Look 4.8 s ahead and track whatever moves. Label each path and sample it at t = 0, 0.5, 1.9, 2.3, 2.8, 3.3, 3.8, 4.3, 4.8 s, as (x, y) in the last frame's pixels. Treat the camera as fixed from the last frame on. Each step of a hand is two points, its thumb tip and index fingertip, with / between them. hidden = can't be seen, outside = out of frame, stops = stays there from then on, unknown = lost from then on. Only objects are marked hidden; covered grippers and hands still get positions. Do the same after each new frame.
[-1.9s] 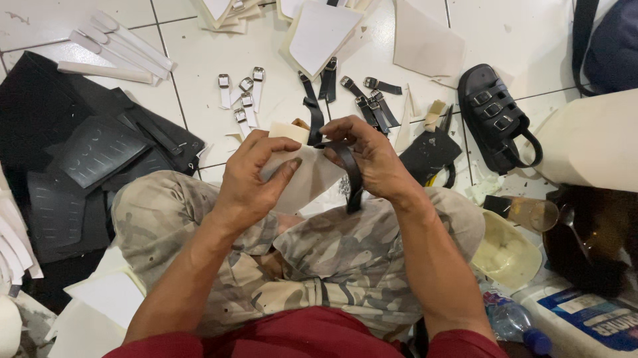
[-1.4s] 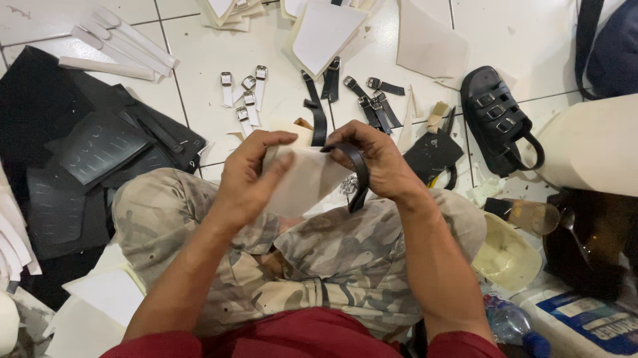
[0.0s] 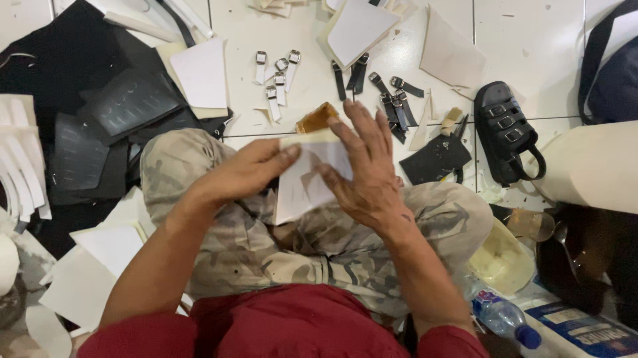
white sandal upper panel with cream lining: (309, 177) (313, 164) (320, 211) (334, 202) (324, 196) (309, 192) (304, 213) (309, 194) (308, 197)
long black leather strap: (325, 133) (291, 119) (277, 137) (284, 133) (293, 131) (271, 133) (226, 110) (283, 129) (284, 129)
left hand: (304, 144)/(308, 166) (266, 148)/(279, 148) (297, 172)/(291, 161) (296, 173)/(291, 168) (300, 168)/(297, 167) (302, 156)/(298, 157) (255, 125)/(262, 123) (289, 144)/(290, 141) (289, 149)/(293, 145)
right hand: (318, 164)/(330, 118) (333, 153)/(339, 144) (318, 182)/(297, 156) (318, 185)/(316, 169) (315, 184)/(317, 170) (309, 176)/(311, 162) (309, 192)/(304, 182) (313, 173)/(316, 158) (314, 175)/(317, 165)

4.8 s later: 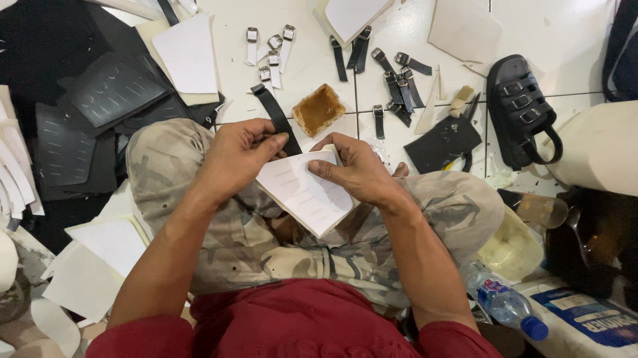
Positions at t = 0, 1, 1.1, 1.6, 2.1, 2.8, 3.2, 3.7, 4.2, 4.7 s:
white sandal upper panel with cream lining: (305, 191) (302, 195) (304, 195) (306, 193) (306, 193) (308, 191) (309, 188) (312, 191) (328, 193) (327, 189)
long black leather strap: (276, 117) (274, 119) (274, 119) (278, 120) (277, 120) (279, 120) (281, 123) (275, 115) (279, 108) (286, 109)
left hand: (282, 140)/(287, 135) (281, 137)/(284, 134) (281, 140)/(286, 137) (282, 145)/(286, 143) (283, 144)/(286, 144) (283, 144)/(288, 144) (285, 147)/(288, 142) (297, 158)/(290, 134) (311, 146)/(301, 130) (314, 147)/(303, 132)
right hand: (310, 168)/(314, 156) (305, 175)/(306, 159) (306, 171)/(308, 157) (308, 168)/(311, 156) (308, 168)/(311, 155) (312, 166)/(314, 154) (314, 162)/(317, 151) (339, 141)/(313, 146) (324, 142)/(323, 128) (319, 145)/(320, 132)

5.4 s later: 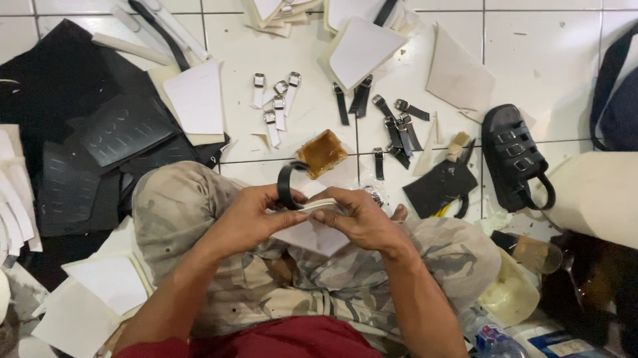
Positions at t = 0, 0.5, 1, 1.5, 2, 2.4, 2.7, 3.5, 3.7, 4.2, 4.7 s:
white sandal upper panel with cream lining: (314, 229) (268, 186) (206, 133) stops
white sandal upper panel with cream lining: (361, 52) (361, 52) (361, 52) (366, 66) (364, 117) (326, 186) (318, 197) (322, 224) (305, 248) (312, 229) (311, 224)
long black leather strap: (285, 182) (231, 137) (179, 74) stops
long black leather strap: (386, 11) (386, 11) (386, 11) (393, 14) (401, 34) (323, 150) (305, 167) (298, 177) (248, 140) (281, 164) (286, 157)
left hand: (303, 216)/(305, 199) (251, 169)/(254, 160) (196, 96)/(176, 75) (353, 71)/(332, 27) (347, 135)/(341, 118) (313, 205)/(313, 154) (307, 177)/(316, 161) (331, 202)/(326, 192) (274, 160)/(272, 163) (301, 180)/(304, 172) (295, 181)/(299, 183)
right hand: (312, 214)/(305, 205) (337, 172)/(333, 168) (331, 175)/(329, 174) (338, 170)/(334, 164) (400, 139)/(421, 128) (339, 189)/(346, 171) (324, 203)/(332, 183) (316, 212)/(319, 197) (315, 249)/(311, 236) (320, 212)/(322, 198) (322, 203)/(321, 193)

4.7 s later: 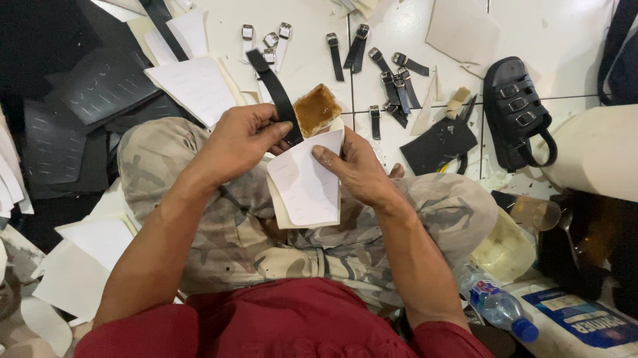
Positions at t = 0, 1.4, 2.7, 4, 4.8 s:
white sandal upper panel with cream lining: (306, 180) (304, 180) (305, 177) (317, 161) (310, 138)
long black leather strap: (275, 93) (279, 93) (282, 102) (282, 96) (314, 62)
left hand: (287, 126)/(292, 130) (283, 126)/(285, 131) (294, 133)/(296, 132) (310, 140)/(299, 124) (320, 108)/(326, 68)
right hand: (315, 146)/(314, 137) (309, 145)/(310, 137) (312, 142)/(313, 134) (319, 139)/(318, 145) (363, 111)/(356, 107)

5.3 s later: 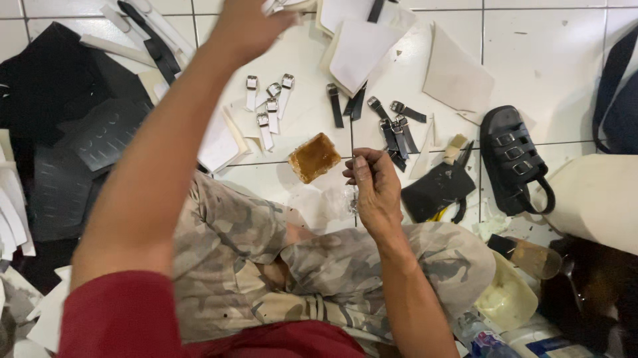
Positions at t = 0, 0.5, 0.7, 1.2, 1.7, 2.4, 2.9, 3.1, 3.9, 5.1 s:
white sandal upper panel with cream lining: (219, 142) (203, 138) (208, 137) (187, 244) (193, 266) stops
white and cream sandal upper panel with black strap: (155, 86) (155, 86) (155, 86) (155, 86) (181, 103) (180, 104) (308, 194) (307, 199) (274, 235) (266, 209)
long black leather strap: (162, 60) (168, 75) (168, 79) (185, 170) (212, 202) stops
right hand: (361, 159)/(355, 154) (334, 168)/(332, 162) (332, 168)/(331, 160) (328, 171)/(328, 164) (327, 171)/(326, 164) (321, 170)/(319, 164) (311, 204)/(312, 194) (311, 205)/(312, 196) (323, 189)/(310, 177) (318, 186)/(325, 177)

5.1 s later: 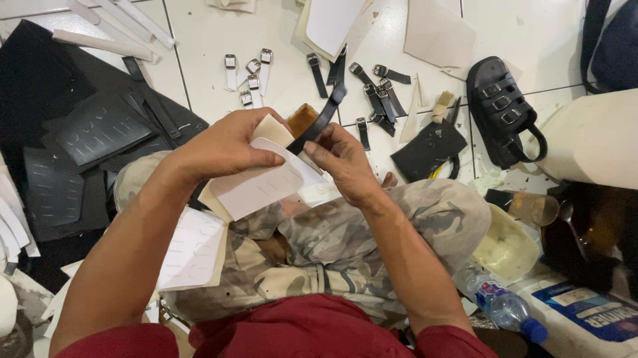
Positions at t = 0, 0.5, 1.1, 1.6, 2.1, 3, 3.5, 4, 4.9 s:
white sandal upper panel with cream lining: (191, 249) (191, 249) (191, 249) (191, 249) (191, 249) (183, 235) (255, 215) (281, 226) (290, 209)
white and cream sandal upper panel with black strap: (255, 179) (267, 179) (321, 40) (331, 35) stops
long black leather strap: (204, 182) (204, 182) (204, 182) (204, 182) (204, 182) (194, 178) (240, 164) (227, 167) (252, 138)
left hand: (281, 161)/(291, 134) (297, 155)/(300, 147) outside (235, 94)/(229, 75) (135, 215)/(114, 197) (156, 241)/(142, 230) (245, 237)/(221, 204) (241, 233)/(235, 183) (264, 198)/(251, 134)
right hand: (303, 147)/(309, 139) (300, 156)/(306, 132) (358, 110)/(358, 100) (323, 131)/(324, 125) (304, 147)/(302, 149) (291, 170)/(290, 163) (262, 211)/(258, 198) (274, 218)/(273, 210) (304, 188)/(304, 183)

